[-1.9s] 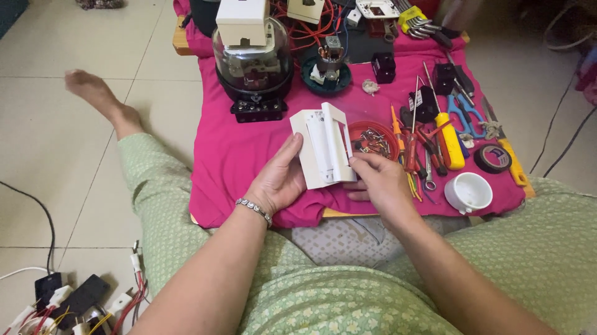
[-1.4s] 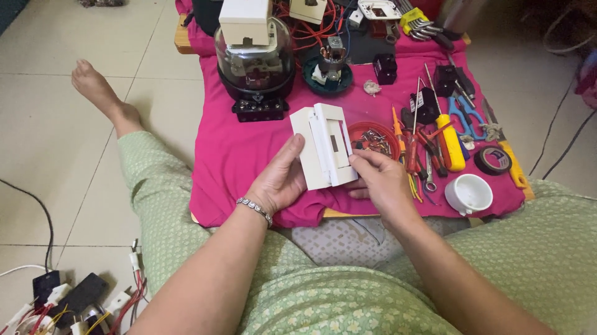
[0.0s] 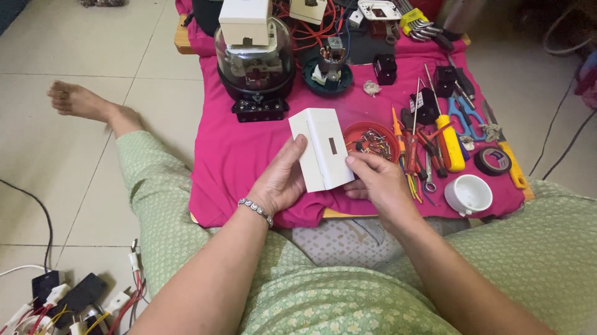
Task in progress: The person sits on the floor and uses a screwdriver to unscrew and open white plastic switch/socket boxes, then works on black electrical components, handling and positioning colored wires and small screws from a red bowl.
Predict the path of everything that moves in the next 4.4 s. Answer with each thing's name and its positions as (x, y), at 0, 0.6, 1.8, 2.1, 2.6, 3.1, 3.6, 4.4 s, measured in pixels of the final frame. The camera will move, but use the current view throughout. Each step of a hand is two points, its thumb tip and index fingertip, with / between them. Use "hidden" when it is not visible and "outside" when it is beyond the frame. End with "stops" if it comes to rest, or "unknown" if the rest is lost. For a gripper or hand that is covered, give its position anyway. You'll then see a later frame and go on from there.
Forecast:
left hand: (305, 135)/(310, 126) (297, 127)/(310, 127) (297, 126)/(300, 128) (307, 131)/(301, 128) (309, 134)/(305, 133) (311, 138)/(307, 130) (310, 136)/(307, 128) (302, 132)/(300, 129)
right hand: (351, 160)/(350, 156) (352, 152)/(346, 157) (336, 164)/(334, 162) (338, 164)/(333, 162) (338, 167)/(332, 164) (340, 164)/(332, 162) (341, 162)/(332, 162) (335, 169)/(331, 163)

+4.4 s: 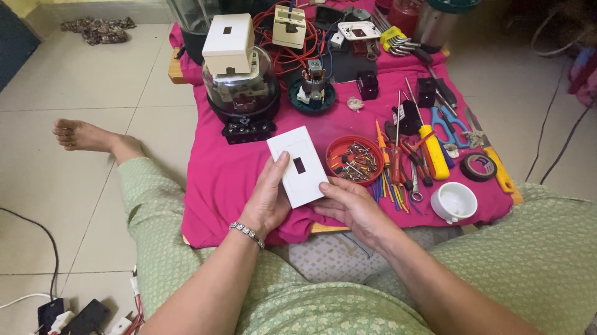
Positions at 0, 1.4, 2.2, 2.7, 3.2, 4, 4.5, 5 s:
white plastic switch box: (298, 167) (324, 137) (299, 176) (296, 171) (305, 178) (311, 172) (314, 164) (324, 147)
left hand: (286, 151)/(287, 147) (317, 164)/(315, 155) (277, 143)/(269, 135) (269, 142)/(273, 145) (288, 152)/(286, 154) (283, 144)/(291, 152) (285, 145)/(293, 157) (293, 138)/(301, 151)
right hand: (320, 184)/(318, 178) (333, 167)/(340, 155) (312, 197)/(318, 173) (308, 195)/(315, 173) (322, 184)/(322, 171) (333, 175)/(329, 167) (331, 183)/(327, 171) (323, 178)/(342, 148)

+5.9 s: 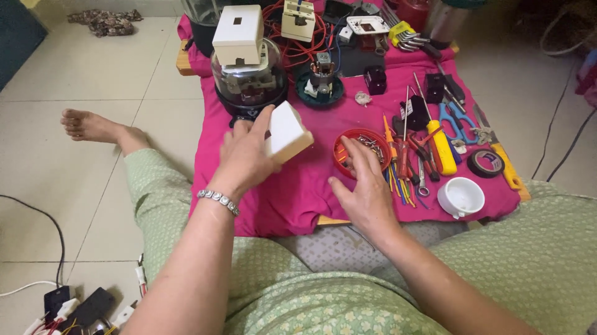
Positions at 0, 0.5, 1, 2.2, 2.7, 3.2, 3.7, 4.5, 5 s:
white plastic switch box: (286, 133) (265, 145) (247, 141) stops
red bowl of screws: (364, 152) (364, 152) (364, 152) (362, 138) (354, 120) (353, 106) (349, 105) (345, 103) (351, 104)
red-handled screwdriver: (405, 139) (405, 139) (405, 139) (402, 129) (402, 126) (396, 123) (374, 105) stops
black electrical component with white label: (415, 113) (415, 113) (415, 113) (415, 113) (415, 113) (415, 113) (415, 113) (413, 106) (407, 103)
left hand: (279, 171)/(270, 109) (273, 162)/(257, 102) (285, 153)/(279, 121) (357, 176)/(341, 161) (352, 157)/(336, 145) (352, 141)/(335, 129) (351, 136)/(334, 126) (346, 133)/(339, 112) (348, 129)/(327, 107)
right hand: (331, 182)/(343, 137) (331, 182)/(332, 148) (335, 180)/(328, 167) (393, 161)/(403, 142) (403, 156)/(408, 138) (401, 151)/(404, 134) (382, 138)/(388, 127) (407, 106)/(426, 101) (415, 94)/(422, 100)

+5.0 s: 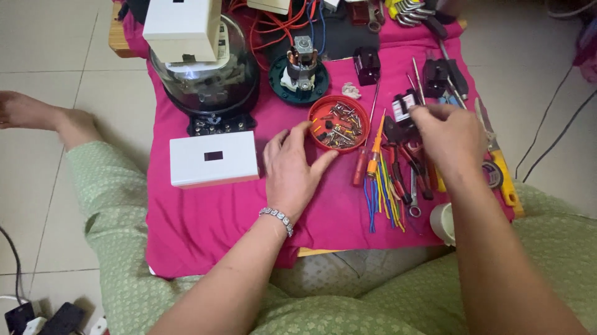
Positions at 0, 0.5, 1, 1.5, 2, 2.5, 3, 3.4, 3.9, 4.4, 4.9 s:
black electrical component with white label: (405, 108) (313, 158) (315, 156) (320, 158) (299, 142) (301, 152) (303, 154) (303, 155) (303, 157) (300, 159) (299, 153)
black electrical component: (367, 65) (367, 65) (367, 65) (385, 63) (344, 133) (322, 161) stops
black electrical component: (436, 77) (436, 77) (436, 77) (436, 77) (436, 77) (436, 77) (436, 72) (437, 75) (397, 89) (382, 124) (382, 124)
left hand: (334, 155)/(308, 124) (341, 168)/(309, 119) (336, 164)/(316, 119) (337, 163)/(322, 121) (303, 142)/(305, 119) (327, 154)/(309, 121) (320, 149)/(306, 121) (320, 151)/(306, 123) (323, 154)/(310, 127) (320, 159)/(308, 133) (332, 185)/(325, 153)
right hand: (418, 110)/(424, 114) (340, 153)/(335, 162) (378, 90)/(379, 73) (371, 78)/(376, 54) (355, 157)/(347, 140) (360, 164)/(343, 162) (424, 89)/(426, 65) (426, 81)/(437, 69) (394, 110)/(396, 82) (415, 129)/(416, 108) (402, 173)/(396, 164)

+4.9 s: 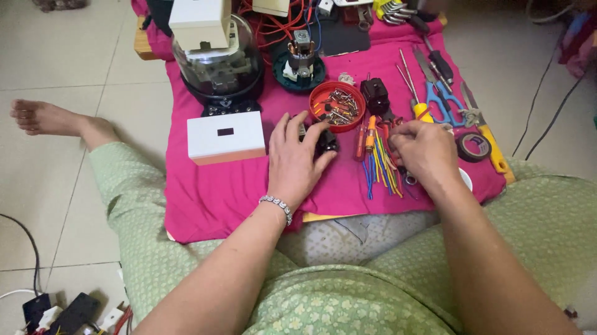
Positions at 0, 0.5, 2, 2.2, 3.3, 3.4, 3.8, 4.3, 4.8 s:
red-handled screwdriver: (363, 124) (380, 122) (389, 170) (380, 174) (363, 214) (364, 213) (368, 222) (359, 220) (365, 214)
black electrical component with white label: (304, 133) (315, 130) (302, 152) (299, 158) stops
left hand: (334, 155)/(326, 126) (331, 153)/(302, 113) (324, 165)/(296, 138) (321, 167)/(292, 143) (310, 161)/(300, 153) (311, 163)/(300, 154) (314, 172)/(296, 152) (310, 172)/(292, 154) (310, 172)/(292, 155)
right hand: (396, 143)/(391, 137) (373, 148)/(374, 144) (391, 184)/(386, 187) (391, 202)/(384, 195) (378, 242)/(371, 224) (377, 240)/(370, 224) (383, 231)/(361, 228) (373, 234)/(358, 221) (373, 236)/(375, 214)

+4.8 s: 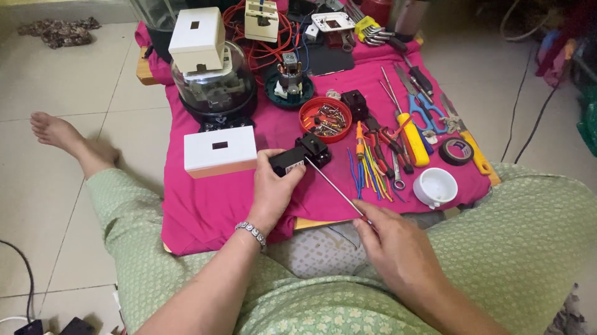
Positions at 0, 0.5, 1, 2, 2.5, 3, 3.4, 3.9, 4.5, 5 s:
right hand: (359, 223)/(361, 206) (360, 231)/(357, 208) (368, 217)/(360, 207) (354, 232)/(355, 213) (365, 221)/(352, 208) (373, 215)/(361, 203) (372, 223)/(359, 213) (366, 230)/(367, 201) (374, 218)/(367, 206) (367, 227)/(366, 208)

